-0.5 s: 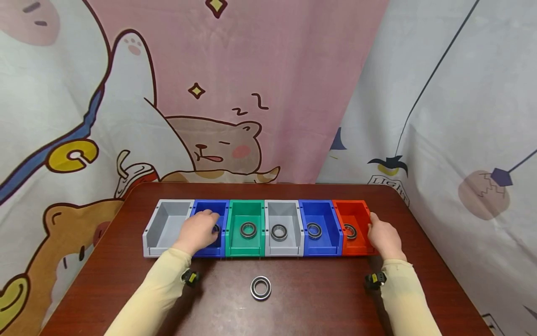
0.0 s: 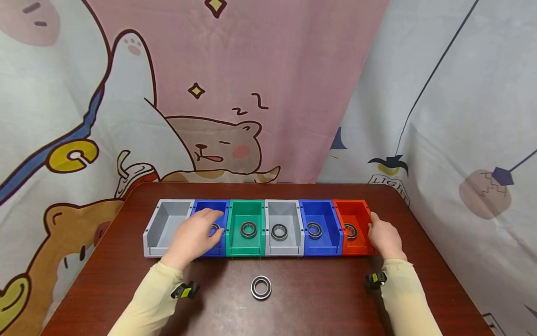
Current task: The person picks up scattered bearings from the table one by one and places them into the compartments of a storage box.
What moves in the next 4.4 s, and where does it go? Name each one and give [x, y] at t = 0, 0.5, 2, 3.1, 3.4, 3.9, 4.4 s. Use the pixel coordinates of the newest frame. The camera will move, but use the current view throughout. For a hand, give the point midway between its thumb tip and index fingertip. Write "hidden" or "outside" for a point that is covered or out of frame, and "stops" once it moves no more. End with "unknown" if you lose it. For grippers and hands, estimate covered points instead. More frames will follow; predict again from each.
metal ring bearing: [261, 287] [261, 287] [263, 289] [194, 229] [174, 217] [174, 222] [177, 227]
left hand: [225, 224] [251, 249] [264, 295] [201, 232] [179, 218] [178, 223] [181, 230]

